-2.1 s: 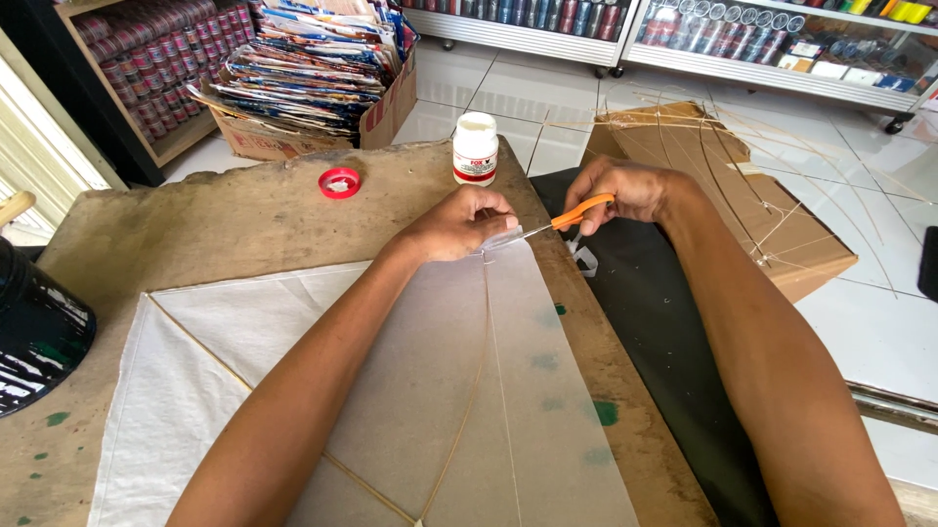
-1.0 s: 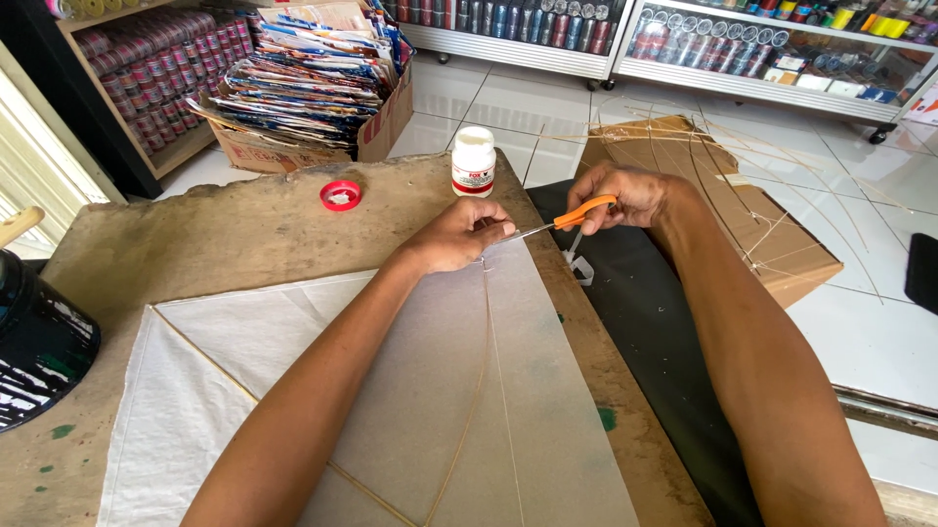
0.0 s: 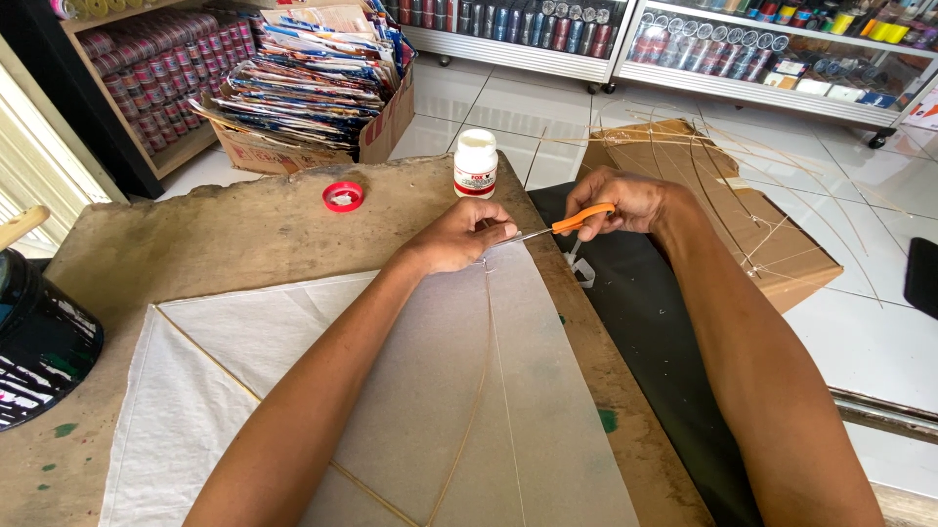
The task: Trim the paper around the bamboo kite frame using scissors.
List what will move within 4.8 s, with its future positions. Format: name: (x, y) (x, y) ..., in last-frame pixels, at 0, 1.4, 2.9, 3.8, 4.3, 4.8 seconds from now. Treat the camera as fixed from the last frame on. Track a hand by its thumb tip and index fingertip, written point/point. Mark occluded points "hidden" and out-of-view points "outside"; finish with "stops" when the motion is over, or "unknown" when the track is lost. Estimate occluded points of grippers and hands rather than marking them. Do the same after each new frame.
orange-handled scissors: (558, 227) (550, 233) (543, 240) stops
left hand: (516, 228)/(517, 235) (519, 232)/(520, 237) (495, 241)/(489, 243) (480, 250)/(480, 256) stops
right hand: (586, 241)/(563, 228) (576, 249)/(555, 234) (565, 263)/(542, 242) (571, 262)/(545, 240) (569, 263)/(544, 243) (562, 265)/(537, 246)

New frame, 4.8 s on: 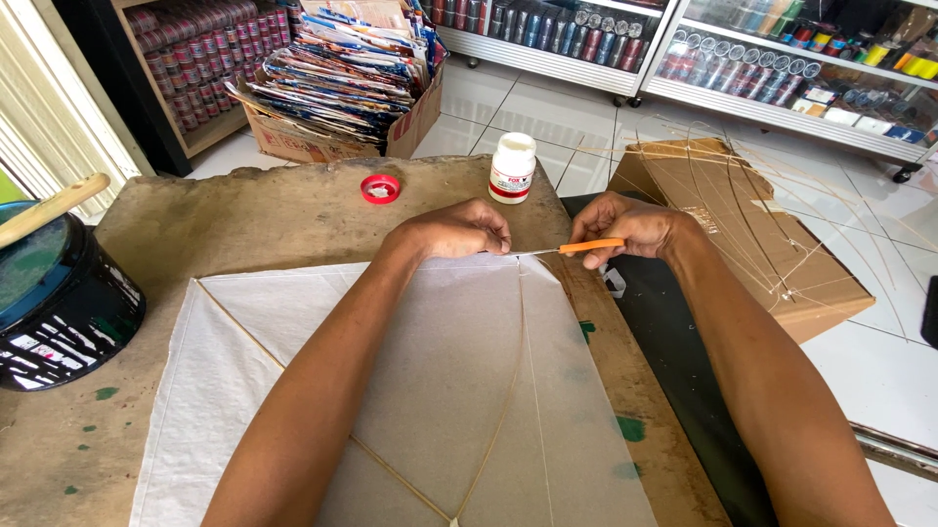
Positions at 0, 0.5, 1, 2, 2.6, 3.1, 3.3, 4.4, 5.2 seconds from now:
orange-handled scissors: (566, 249) (562, 250) (557, 251) (542, 251) (536, 252) (533, 254) (533, 253) (529, 255) (525, 253)
white paper kite with bamboo frame: (402, 414) (404, 415) (406, 417) (412, 416) (416, 416) (417, 416) (416, 414) (419, 418) (422, 418)
left hand: (505, 248)/(504, 258) (508, 247)/(506, 257) (509, 247)/(508, 257) (512, 245)/(513, 255) (515, 244)/(518, 254) (509, 248)/(502, 253) (477, 250)/(475, 254) (482, 251)/(478, 258) (487, 251)/(483, 258)
right hand: (586, 273)/(561, 252) (582, 275)/(560, 254) (576, 275)/(557, 255) (559, 279)/(539, 256) (554, 278)/(535, 256) (549, 284)/(528, 260) (549, 283)/(529, 260) (545, 278)/(527, 258) (542, 276)/(525, 256)

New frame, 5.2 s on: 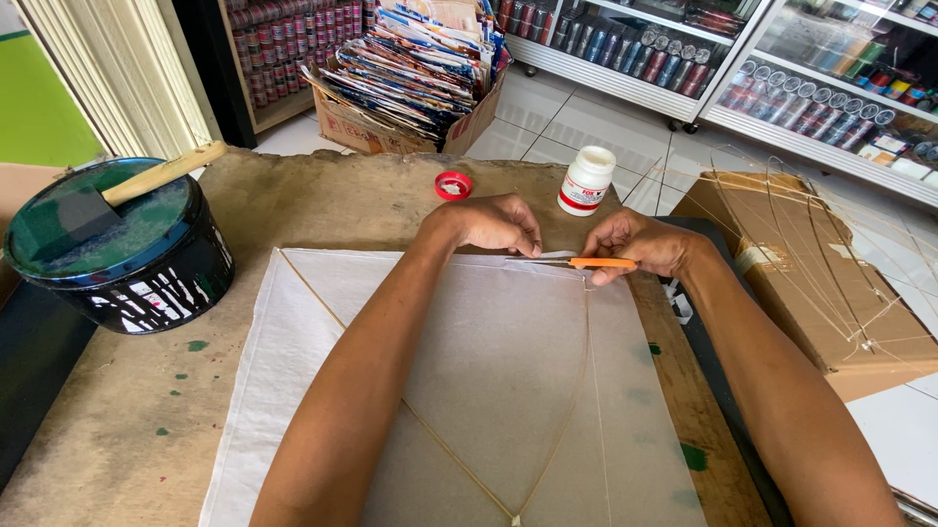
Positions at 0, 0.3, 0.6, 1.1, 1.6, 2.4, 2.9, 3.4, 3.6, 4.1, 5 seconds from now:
orange-handled scissors: (576, 262) (570, 261) (570, 261) (565, 263) (560, 262) (548, 262) (546, 261) (543, 261) (542, 262) (541, 260) (539, 268)
left hand: (540, 255)/(534, 261) (540, 256)/(533, 261) (540, 256)/(533, 261) (544, 256)/(535, 260) (544, 256)/(535, 260) (550, 254)/(540, 256) (550, 252)/(543, 256) (551, 250)/(544, 254) (554, 251)/(547, 254) (552, 249)/(546, 252) (472, 242)/(473, 244)
right hand: (591, 287)/(575, 265) (583, 289)/(567, 265) (584, 289)/(567, 266) (578, 289)/(563, 266) (574, 290)/(562, 268) (562, 288)/(556, 265) (561, 288)/(549, 265) (558, 287)/(542, 265) (558, 289)/(548, 266) (556, 290)/(548, 270) (556, 300)/(540, 270)

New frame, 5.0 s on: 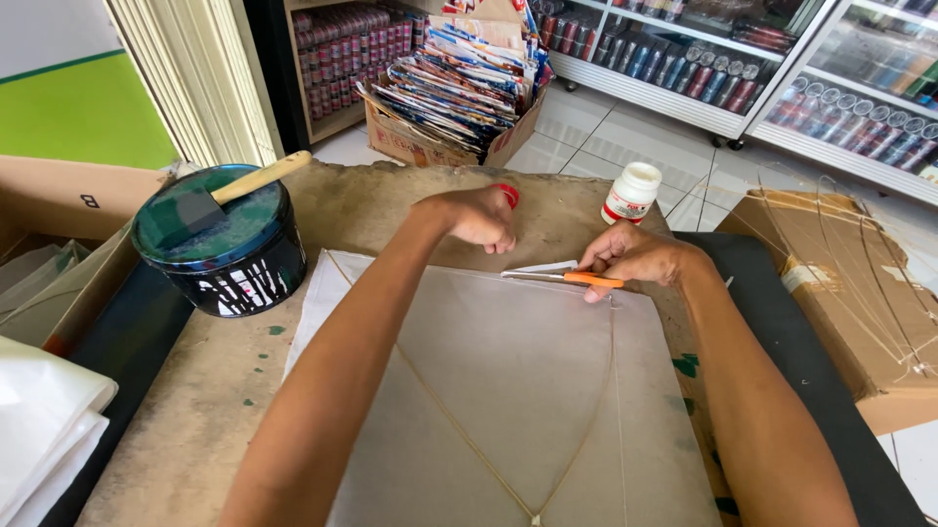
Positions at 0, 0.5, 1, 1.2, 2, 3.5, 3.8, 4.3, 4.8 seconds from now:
orange-handled scissors: (570, 277) (570, 273) (570, 264) (576, 246) (565, 253) (570, 233) (570, 227) (581, 212) (565, 223)
left hand: (505, 249)/(506, 251) (495, 281)/(502, 277) (502, 268)/(504, 265) (502, 265)/(505, 260) (488, 252)/(493, 249) (490, 261)/(494, 257) (490, 263)/(495, 260) (490, 260)/(483, 261) (491, 278)/(494, 263)
right hand: (586, 308)/(571, 279) (589, 306)/(573, 277) (590, 298)/(570, 273) (595, 279)/(572, 254) (587, 282)/(558, 255) (580, 262)/(564, 230) (579, 255)/(563, 222) (578, 237)/(578, 212) (567, 254)/(559, 220)

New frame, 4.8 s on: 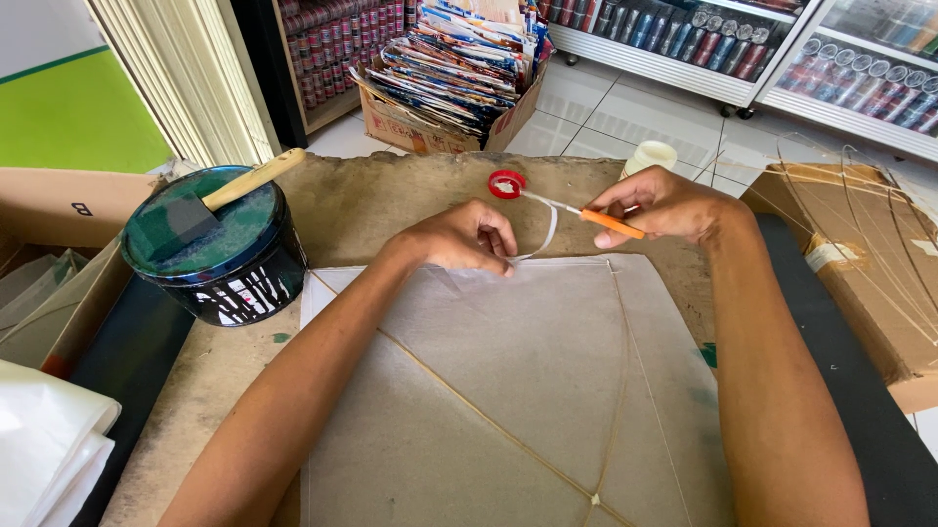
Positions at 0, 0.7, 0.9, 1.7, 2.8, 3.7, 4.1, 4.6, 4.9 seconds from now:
orange-handled scissors: (589, 215) (574, 247) (577, 251) (563, 244) (558, 246) (556, 248) (552, 250) stops
left hand: (512, 276)/(515, 259) (505, 257)/(515, 245) (501, 263)/(512, 250) (516, 247)/(525, 235) (516, 245)/(523, 235) (518, 247)/(525, 235) (520, 247)/(528, 235) (523, 248)/(530, 234) (513, 234)/(514, 237)
right hand: (594, 248)/(582, 211) (596, 278)/(566, 242) (602, 281)/(572, 249) (581, 272)/(558, 239) (575, 272)/(552, 243) (572, 278)/(549, 244) (567, 280)/(546, 247) (560, 283)/(538, 250) (561, 285)/(540, 249)

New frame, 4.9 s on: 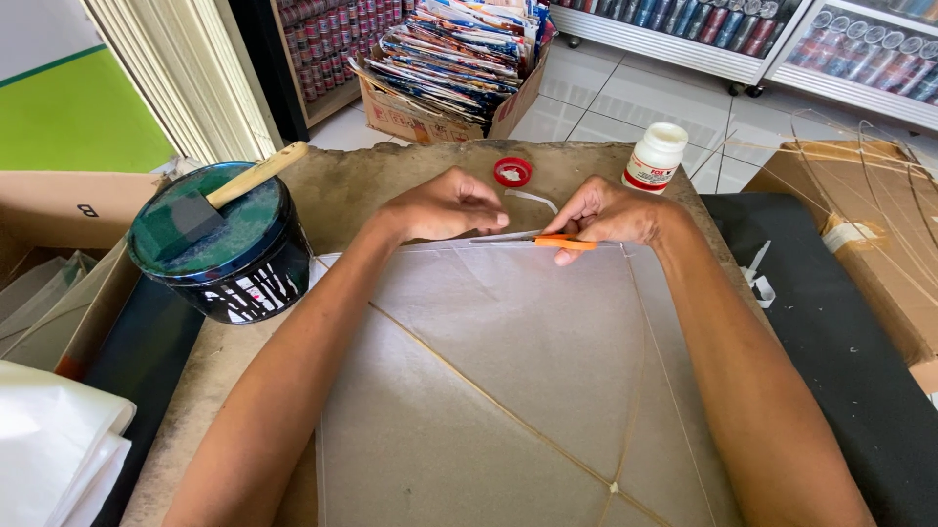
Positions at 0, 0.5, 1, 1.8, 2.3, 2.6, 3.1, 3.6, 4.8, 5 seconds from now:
orange-handled scissors: (541, 240) (539, 241) (534, 243) (527, 245) (521, 245) (514, 248) (509, 249) (508, 248) (498, 253) (501, 251)
right hand: (557, 274)/(535, 238) (557, 272)/(534, 239) (551, 275)/(530, 241) (541, 278)/(518, 242) (535, 278)/(514, 243) (530, 280)/(508, 246) (526, 280)/(505, 245) (520, 281)/(502, 246) stops

